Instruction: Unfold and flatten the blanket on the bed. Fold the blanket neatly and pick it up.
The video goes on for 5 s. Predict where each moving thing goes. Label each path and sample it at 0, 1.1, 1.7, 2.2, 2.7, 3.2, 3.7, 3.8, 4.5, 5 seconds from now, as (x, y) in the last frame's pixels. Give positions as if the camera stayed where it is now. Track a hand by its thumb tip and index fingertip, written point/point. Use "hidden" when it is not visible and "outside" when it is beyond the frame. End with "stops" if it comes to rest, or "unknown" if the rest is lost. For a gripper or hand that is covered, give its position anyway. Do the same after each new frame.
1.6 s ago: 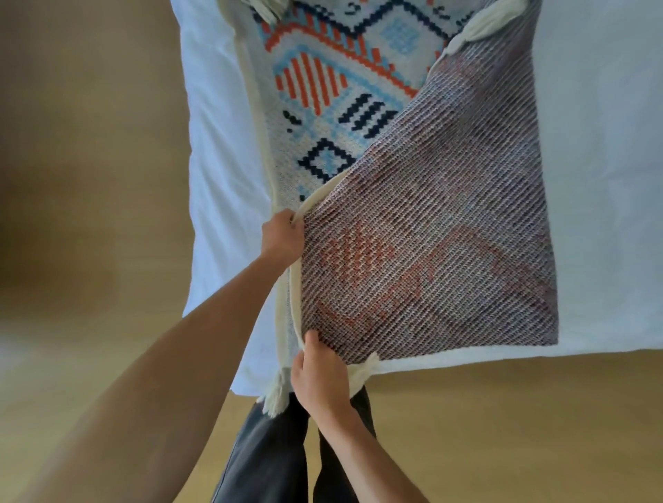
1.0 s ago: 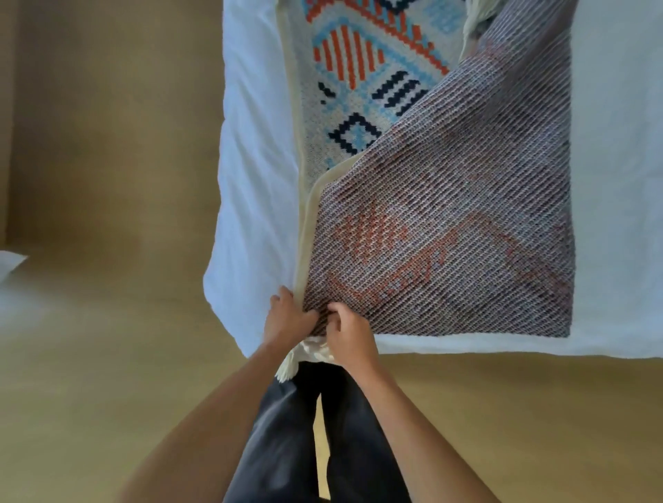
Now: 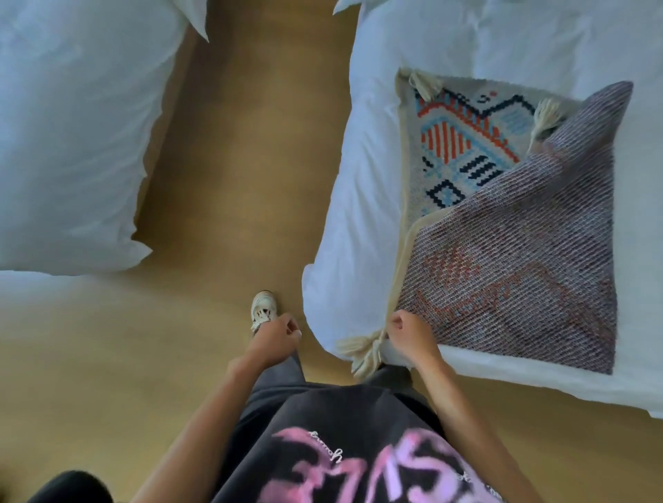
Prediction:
patterned knit blanket with tassels: (508, 223) (508, 223) (508, 223) (506, 203) (509, 187) (515, 187) (520, 193) (517, 194) (522, 174) (513, 175)
left hand: (296, 329)/(298, 330) (278, 130)/(277, 136) (401, 76)/(395, 82) (407, 79)/(417, 93) (393, 68)/(404, 82) (496, 117)/(509, 125) (524, 142)/(540, 152) (521, 139)/(535, 148) (419, 66)/(429, 78) (406, 72)/(422, 81)
right hand: (390, 321)/(387, 321) (361, 176)/(353, 180) (428, 157)/(424, 163) (412, 118)/(421, 123) (384, 129)/(398, 125) (468, 158)/(475, 165) (484, 194)/(501, 202) (483, 200)/(499, 206) (427, 140)/(419, 147) (404, 158)/(414, 152)

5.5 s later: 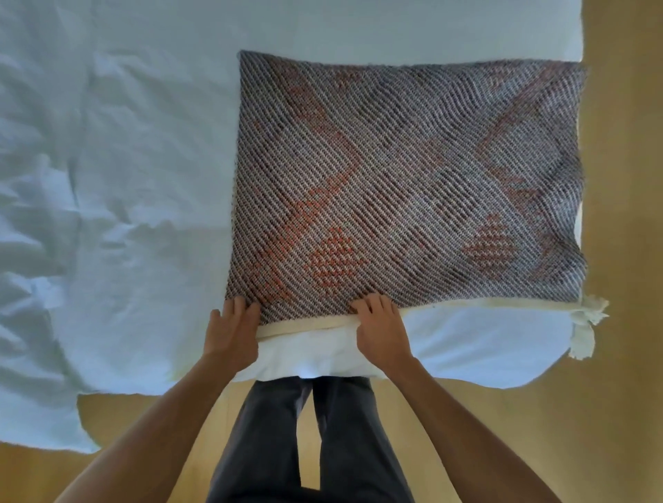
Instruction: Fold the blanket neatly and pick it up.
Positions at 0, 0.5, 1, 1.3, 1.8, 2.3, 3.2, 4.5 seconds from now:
patterned knit blanket with tassels: (409, 187) (413, 187) (428, 188) (426, 189) (456, 192) (461, 191) (425, 190) (318, 190)
left hand: (236, 356)/(241, 329) (373, 320)/(370, 302) (422, 311)/(422, 297) (473, 328)/(475, 303) (535, 296)/(520, 280) (552, 257)/(540, 246) (417, 163)/(416, 164) (246, 237)/(239, 242)
right hand: (369, 331)/(360, 313) (490, 315)/(484, 291) (498, 314)/(492, 301) (571, 323)/(557, 290) (577, 336)/(575, 318) (576, 290)/(579, 282) (412, 285)/(411, 272) (251, 314)/(249, 291)

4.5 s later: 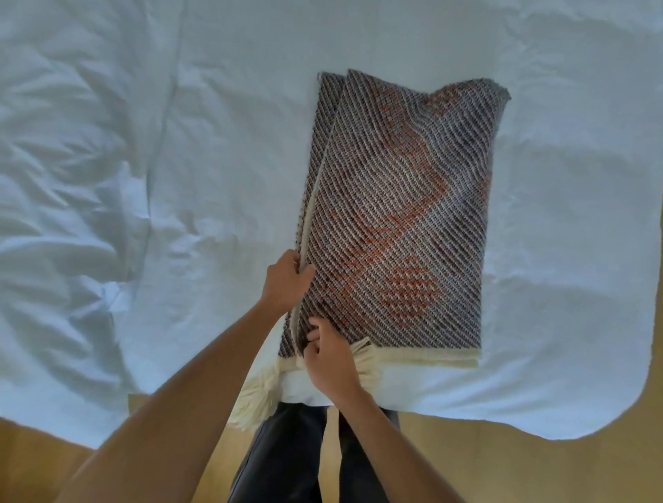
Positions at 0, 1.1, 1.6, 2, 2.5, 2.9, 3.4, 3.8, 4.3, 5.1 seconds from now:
patterned knit blanket with tassels: (394, 223) (390, 224) (387, 222) (382, 216) (391, 218) (393, 217) (390, 231) (394, 223) (397, 263) (388, 300)
left hand: (312, 262)/(303, 266) (288, 349)/(287, 347) (327, 183)/(315, 186) (314, 153)/(312, 154) (326, 91)/(319, 87) (366, 116)/(367, 82) (366, 107)/(365, 79) (367, 97)/(363, 79) (355, 215)/(362, 175) (354, 358)/(346, 328)
right hand: (312, 343)/(309, 317) (299, 321)/(285, 311) (360, 145)/(336, 111) (332, 110)/(320, 97) (429, 117)/(434, 104) (444, 132)/(467, 111) (452, 123)/(454, 96) (468, 100)/(480, 88) (486, 224)/(497, 199) (451, 371)/(443, 342)

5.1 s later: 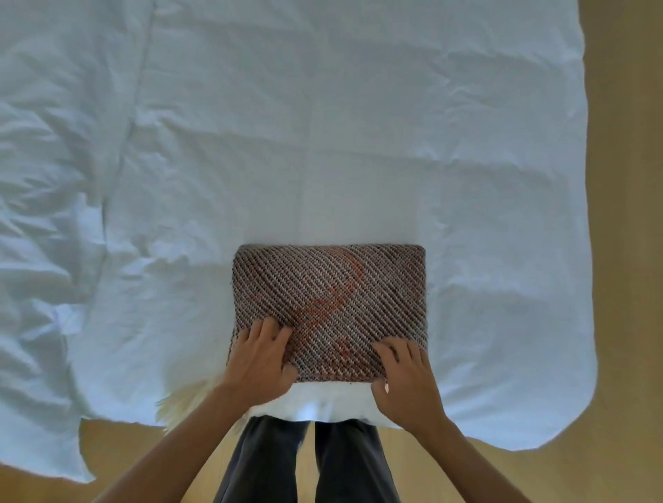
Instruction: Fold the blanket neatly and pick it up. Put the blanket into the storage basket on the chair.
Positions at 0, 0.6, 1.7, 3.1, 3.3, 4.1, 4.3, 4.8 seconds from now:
patterned knit blanket with tassels: (329, 311) (327, 305) (327, 305) (317, 335) (339, 362) outside outside outside
left hand: (288, 367)/(284, 339) (317, 283)/(296, 250) (309, 328)/(289, 295) (244, 310)/(239, 303) (262, 314)/(257, 298) outside outside outside
right hand: (381, 376)/(376, 348) (324, 285)/(342, 257) (348, 325)/(361, 294) (394, 341)/(401, 331) (427, 391)/(439, 376) outside outside outside

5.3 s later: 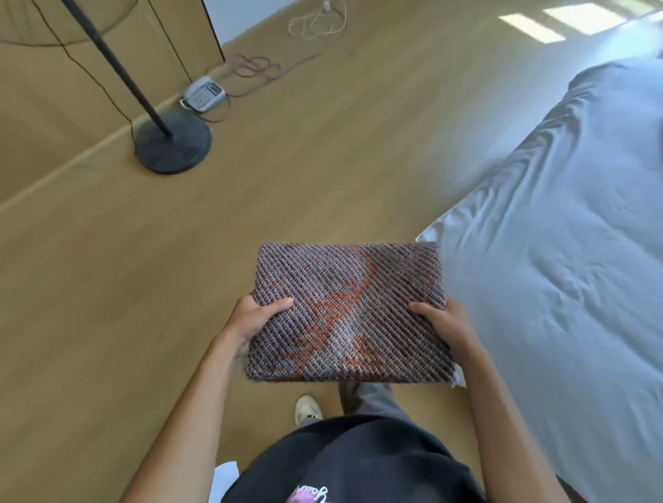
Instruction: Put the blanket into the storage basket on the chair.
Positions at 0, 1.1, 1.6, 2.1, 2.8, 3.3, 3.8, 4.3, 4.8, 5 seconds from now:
patterned knit blanket with tassels: (350, 311) (419, 77) (483, 40) outside outside outside outside outside outside outside
left hand: (296, 302)/(289, 297) (387, 52)/(379, 61) (460, 11)/(451, 18) outside outside outside outside outside outside outside
right hand: (409, 305)/(413, 297) (463, 82)/(470, 85) (523, 49)/(529, 58) (593, 2)/(599, 6) outside outside outside outside outside outside

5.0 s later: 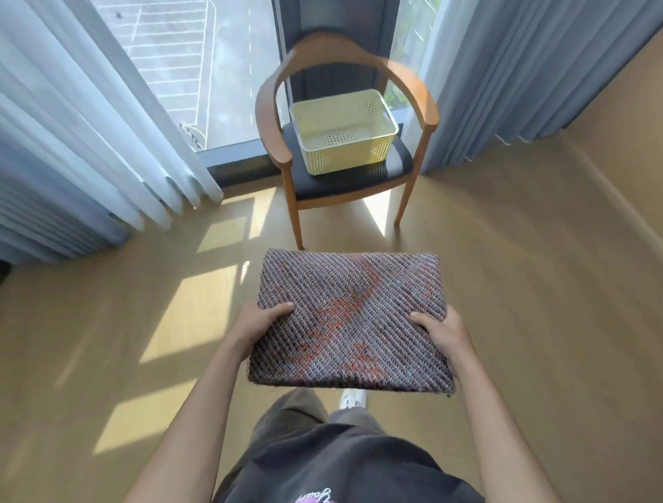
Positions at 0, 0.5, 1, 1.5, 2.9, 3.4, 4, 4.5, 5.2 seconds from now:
patterned knit blanket with tassels: (352, 320) (364, 192) (365, 113) (379, 52) (343, 108) (340, 139) (340, 138) (342, 138) (342, 112)
left hand: (297, 304)/(286, 298) (322, 177)/(311, 182) (326, 101)/(315, 110) (345, 39)/(336, 52) (316, 116)/(302, 109) (326, 143)/(315, 139) (338, 127)/(328, 128) (324, 135)/(312, 130) (335, 113)/(333, 120)
right hand: (410, 314)/(420, 303) (410, 182)/(419, 178) (404, 102)/(409, 100) (410, 41)/(414, 41) (374, 103)/(379, 102) (356, 130)/(360, 127) (340, 131)/(340, 128) (358, 129)/(362, 123) (363, 99)/(362, 105)

